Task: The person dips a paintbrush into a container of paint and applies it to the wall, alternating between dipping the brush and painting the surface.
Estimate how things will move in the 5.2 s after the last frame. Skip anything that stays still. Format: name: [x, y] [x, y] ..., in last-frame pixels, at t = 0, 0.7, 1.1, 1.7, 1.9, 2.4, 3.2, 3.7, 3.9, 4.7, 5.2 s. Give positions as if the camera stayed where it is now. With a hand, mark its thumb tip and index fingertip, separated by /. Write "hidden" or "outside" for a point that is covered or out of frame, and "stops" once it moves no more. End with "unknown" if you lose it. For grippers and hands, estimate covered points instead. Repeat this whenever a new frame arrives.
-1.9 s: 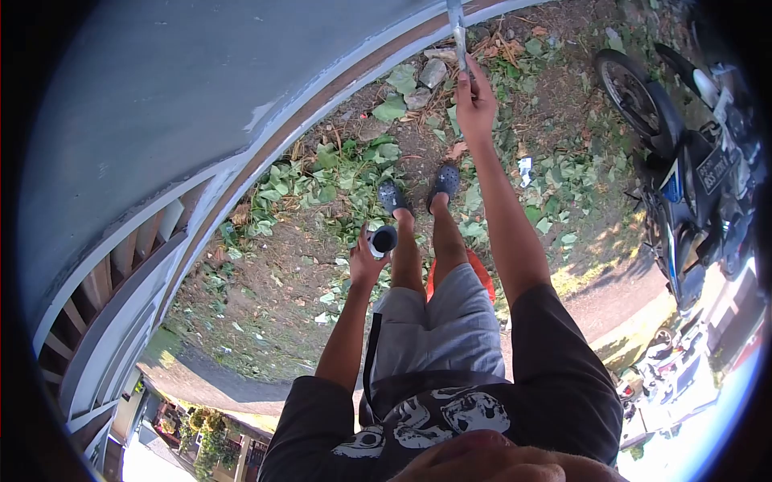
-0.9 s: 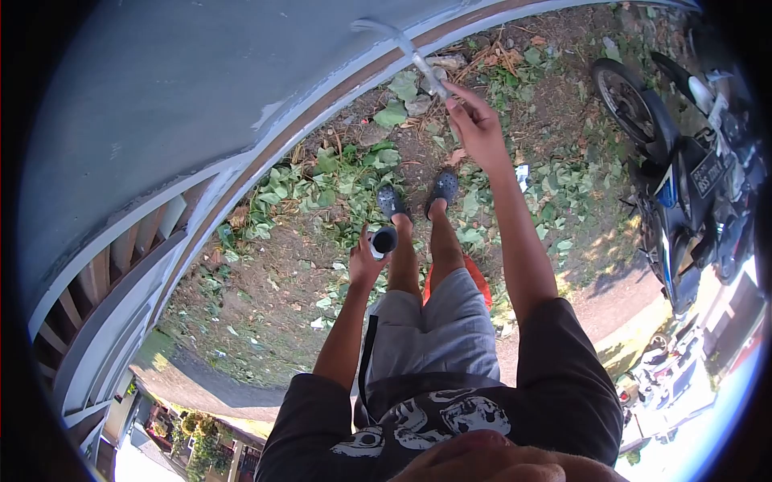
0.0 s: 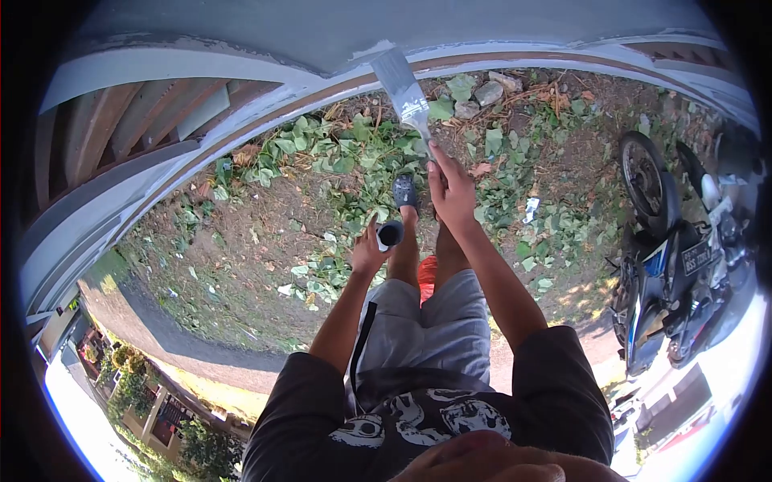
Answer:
paint-stained flat paintbrush: [416, 118] [401, 85] [388, 97] [370, 90] [369, 116] [367, 109] [386, 107] [430, 92] [428, 80] [415, 94] [422, 104]
left hand: [393, 247]/[374, 213] [383, 250]/[362, 217] [381, 246]/[361, 211] [381, 245]/[361, 211] [382, 246]/[361, 210] [378, 244]/[358, 212] [381, 246]/[363, 211] stops
right hand: [430, 165]/[431, 142] [413, 133]/[415, 105] [399, 149]/[402, 126] [383, 149]/[385, 122] [378, 176]/[382, 149] [378, 151]/[380, 129] [399, 148]/[400, 129] [441, 130]/[443, 114] [436, 133]/[439, 111] [425, 140]/[428, 121] [423, 164]/[430, 141]

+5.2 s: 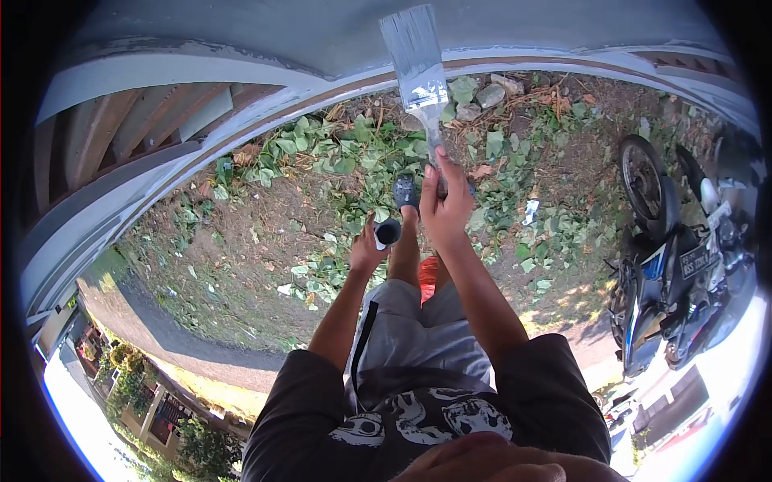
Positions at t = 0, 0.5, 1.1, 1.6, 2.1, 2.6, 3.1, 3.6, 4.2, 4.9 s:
paint-stained flat paintbrush: [428, 111] [448, 189] [542, 256] [656, 331] [659, 476] hidden [744, 328] [750, 294] hidden hidden
small gray paint cup: [386, 234] [372, 238] [349, 270] [345, 318] [266, 373] [267, 423] [382, 415] [668, 353] [671, 328] [459, 382]
left hand: [389, 247]/[371, 212] [377, 252]/[350, 212] [364, 283]/[300, 240] [371, 327]/[267, 293] [308, 372]/[174, 354] [327, 419]/[166, 401] [416, 403]/[223, 406] [644, 356]/[695, 365] [658, 328]/[682, 336] [485, 377]/[377, 395]
right hand: [428, 171]/[436, 149] [460, 230]/[470, 207] [533, 316]/[550, 300] [583, 386]/[574, 360] [584, 463]/[613, 437] [658, 468]/[699, 415] [710, 391]/[721, 351] [740, 345]/[742, 320] unknown

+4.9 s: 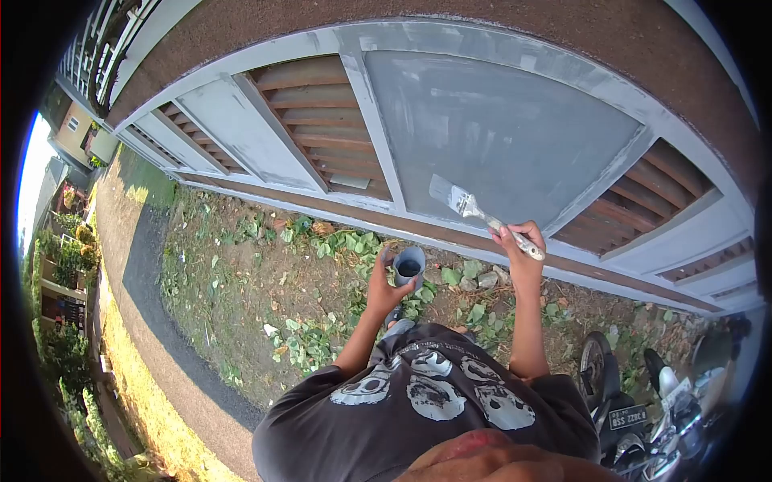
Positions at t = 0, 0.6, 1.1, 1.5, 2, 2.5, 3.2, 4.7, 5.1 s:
paint-stained flat paintbrush: [478, 213] [370, 87] [472, 109] [348, 106] [353, 159] [357, 135] [316, 95] [318, 93] [346, 163]
small gray paint cup: [408, 266] [356, 237] [353, 235] [349, 233] [340, 239] [342, 244] [338, 249] stops
left hand: [415, 282]/[387, 246] [358, 253]/[345, 214] [354, 250]/[347, 212] [350, 249]/[343, 211] [340, 253]/[332, 220] [342, 259]/[334, 223] [340, 265]/[329, 230] stops
right hand: [504, 230]/[509, 231] [375, 107]/[382, 105] [462, 135]/[467, 141] [352, 136]/[360, 134] [359, 186]/[355, 173] [363, 172]/[349, 159] [327, 133]/[310, 122] [336, 127]/[313, 117] [360, 182]/[344, 179]

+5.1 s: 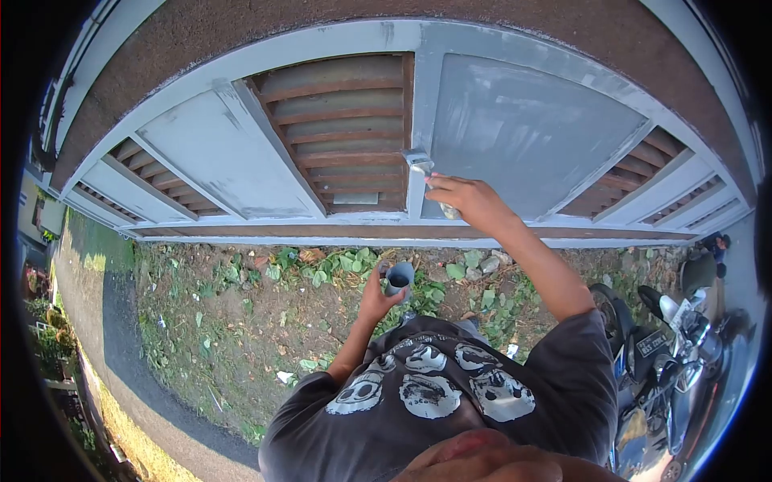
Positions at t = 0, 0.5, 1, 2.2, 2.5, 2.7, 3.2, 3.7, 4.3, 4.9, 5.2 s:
paint-stained flat paintbrush: [431, 178] [437, 166] [437, 176] [437, 203] [469, 233] [511, 247] [593, 256] [649, 253] [675, 186] [675, 150] [701, 179]
small gray paint cup: [398, 278] [383, 287] [370, 295] [372, 292] [392, 283] [428, 270] [533, 248] [609, 238] [612, 235] [591, 234] [593, 238]
left hand: [405, 290]/[383, 261] [392, 299]/[367, 272] [377, 305]/[354, 281] [379, 303]/[357, 279] [399, 296]/[381, 269] [431, 284]/[416, 253] [531, 262]/[526, 220] [607, 251]/[605, 211] [611, 249]/[606, 211] [592, 247]/[583, 211] [594, 251]/[586, 216]
right hand: [451, 198]/[433, 197] [464, 192]/[440, 184] [460, 201]/[443, 196] [455, 229]/[437, 222] [474, 243]/[474, 236] [534, 249]/[534, 247] [616, 267]/[611, 266] [669, 267]/[664, 264] [680, 200]/[680, 195] [677, 160]/[677, 156] [702, 198]/[701, 195]

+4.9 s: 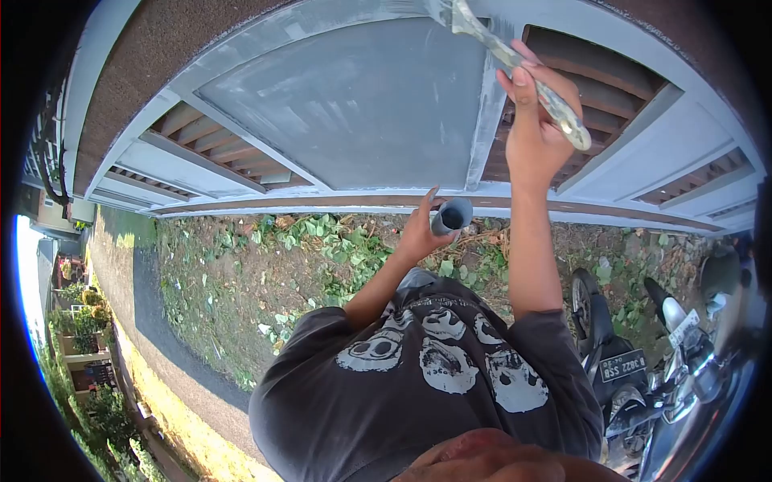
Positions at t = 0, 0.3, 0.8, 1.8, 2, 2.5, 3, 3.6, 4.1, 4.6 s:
paint-stained flat paintbrush: [501, 51] [634, 116] [336, 106] [654, 147] [561, 114] [519, 228] [545, 263] [519, 270] [490, 217] [511, 267]
small gray paint cup: [451, 217] [461, 222] [458, 230] [451, 246] [455, 248] [451, 242] [480, 232] [475, 236] [472, 237] [475, 226]
left hand: [457, 235]/[434, 186] [464, 241]/[450, 191] [449, 254]/[443, 220] [455, 263]/[442, 215] [457, 265]/[447, 216] [451, 258]/[441, 211] [480, 253]/[467, 195] [476, 254]/[467, 199] [470, 257]/[455, 196] [463, 241]/[455, 183]
right hand: [515, 73]/[522, 64] [635, 167]/[639, 159] [342, 145]/[340, 133] [635, 157]/[640, 153] [556, 143]/[563, 137] [549, 245]/[546, 240] [582, 284]/[578, 279] [540, 292]/[542, 284] [479, 267]/[515, 226] [500, 276]/[508, 252]

